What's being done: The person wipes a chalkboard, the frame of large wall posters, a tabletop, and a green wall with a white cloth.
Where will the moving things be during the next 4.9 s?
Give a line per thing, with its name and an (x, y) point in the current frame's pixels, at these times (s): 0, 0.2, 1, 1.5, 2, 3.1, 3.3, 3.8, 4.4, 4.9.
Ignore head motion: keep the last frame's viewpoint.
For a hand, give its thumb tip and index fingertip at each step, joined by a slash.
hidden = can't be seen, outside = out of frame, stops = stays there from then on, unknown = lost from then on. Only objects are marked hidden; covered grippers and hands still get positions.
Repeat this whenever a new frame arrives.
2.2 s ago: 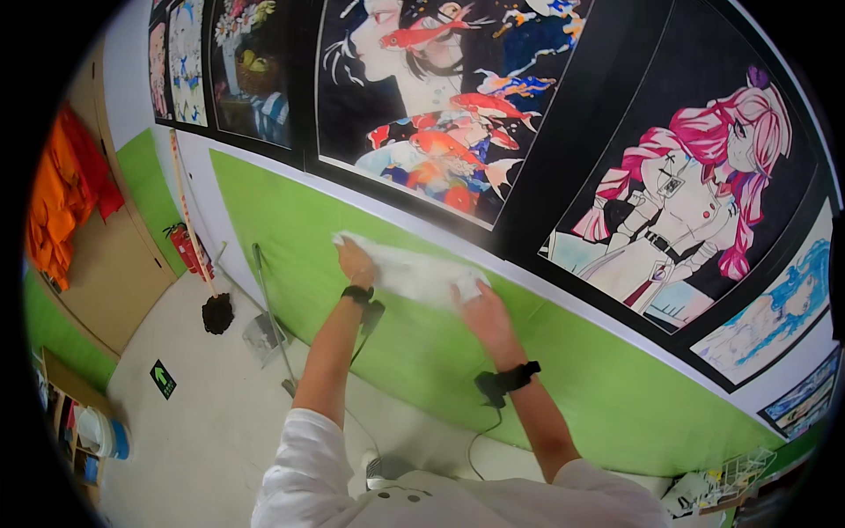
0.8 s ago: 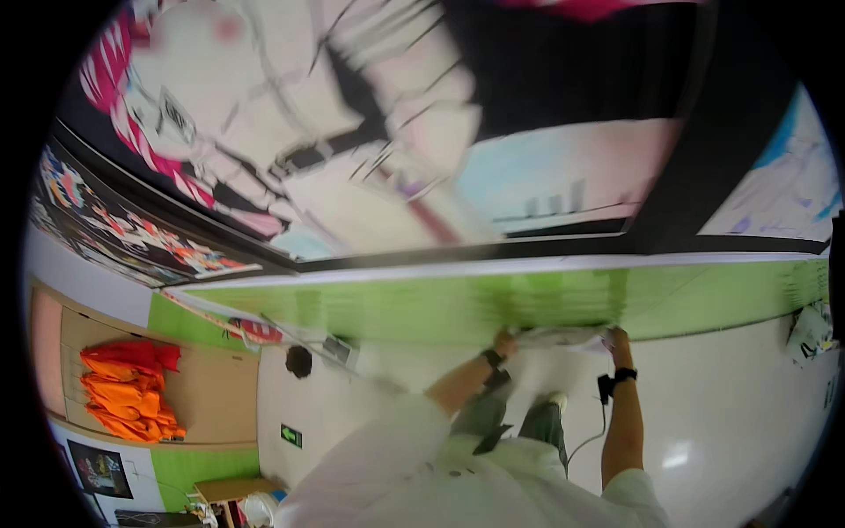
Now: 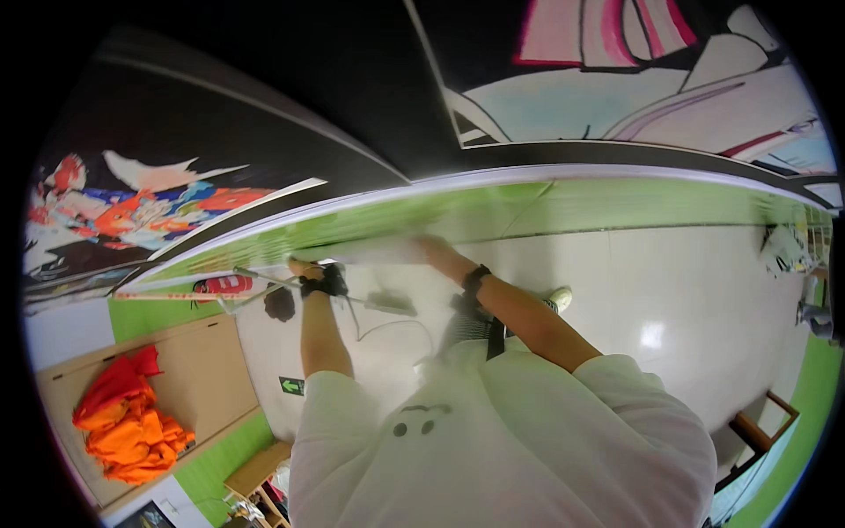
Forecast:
white cloth: (363, 249) (486, 242) (514, 218) (290, 266) (590, 202) (783, 209) (799, 211) (813, 203) (819, 218) (828, 220)
left hand: (291, 253)/(298, 250) (447, 236)/(439, 228) (473, 262)/(470, 269) (204, 304)/(207, 279) (588, 195)/(562, 183) (801, 211)/(802, 208) (815, 215)/(818, 215) unknown
right hand: (420, 251)/(414, 241) (548, 233)/(547, 225) (544, 228)/(534, 224) (387, 243)/(378, 241) (627, 244)/(615, 232) (767, 235)/(761, 227) (784, 227)/(774, 223) (800, 210)/(793, 203) (812, 231)/(808, 225) (824, 230)/(821, 228)

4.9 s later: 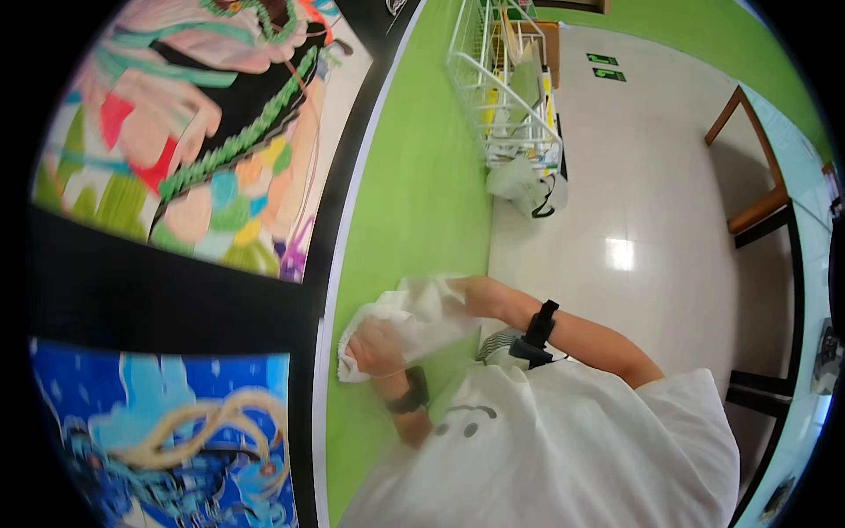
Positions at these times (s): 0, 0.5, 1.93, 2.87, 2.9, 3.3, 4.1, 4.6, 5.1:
white cloth: (408, 317) (426, 176) (418, 217) (399, 216) (398, 201) (373, 54) (425, 104) (441, 148) (390, 270)
left hand: (372, 321)/(367, 318) (397, 177)/(394, 169) (403, 282)/(391, 282) (413, 298)/(419, 307) (410, 287)/(416, 296) (405, 145)/(406, 150) (429, 155)/(420, 157) (434, 195)/(428, 194) (376, 371)/(372, 376)
right hand: (444, 300)/(445, 292) (461, 148)/(450, 158) (421, 177)/(425, 182) (399, 170)/(399, 171) (401, 153)/(400, 153) (394, 17)/(382, 21) (429, 73)/(422, 73) (446, 109)/(444, 113) (410, 193)/(401, 204)

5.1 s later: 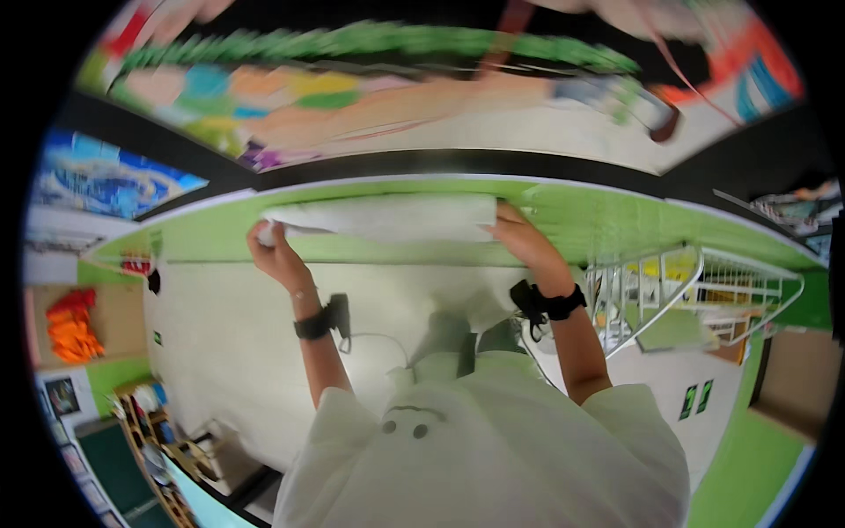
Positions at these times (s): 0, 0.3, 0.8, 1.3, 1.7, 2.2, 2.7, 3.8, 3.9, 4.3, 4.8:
white cloth: (383, 216) (321, 223) (489, 251) (692, 245) (600, 237) (403, 215) (296, 239) (152, 243) (149, 243) (126, 249) (170, 244)
left hand: (281, 224)/(275, 222) (267, 230)/(260, 227) (452, 260)/(452, 255) (637, 271)/(634, 255) (546, 261)/(544, 254) (375, 247)/(368, 248) (282, 279)/(278, 276) (143, 235)/(131, 240) (136, 235)/(129, 241) (116, 240)/(112, 246) (185, 243)/(185, 241)
right hand: (483, 227)/(475, 213) (370, 225)/(375, 227) (524, 254)/(527, 250) (726, 239)/(719, 232) (640, 227)/(638, 218) (414, 184)/(410, 179) (291, 198)/(296, 199) (166, 239)/(164, 232) (168, 240)/(166, 232) (136, 247)/(140, 241) (142, 246)/(148, 244)

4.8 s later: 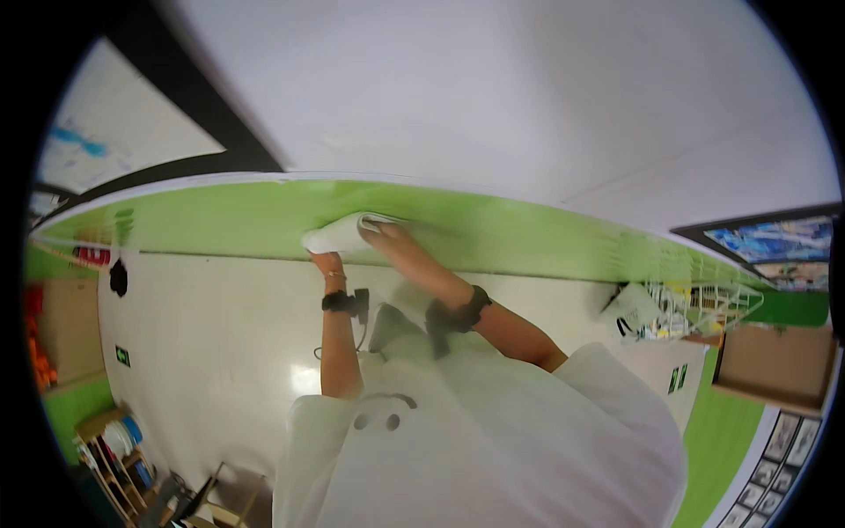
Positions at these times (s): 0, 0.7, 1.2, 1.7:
white cloth: (343, 234) (623, 269) (527, 260) (375, 214)
left hand: (323, 233)/(312, 231) (576, 276)/(574, 277) (474, 275)/(468, 269) (276, 246)/(289, 239)
right hand: (369, 230)/(361, 228) (662, 263)/(654, 248) (567, 264)/(563, 252) (450, 214)/(427, 193)

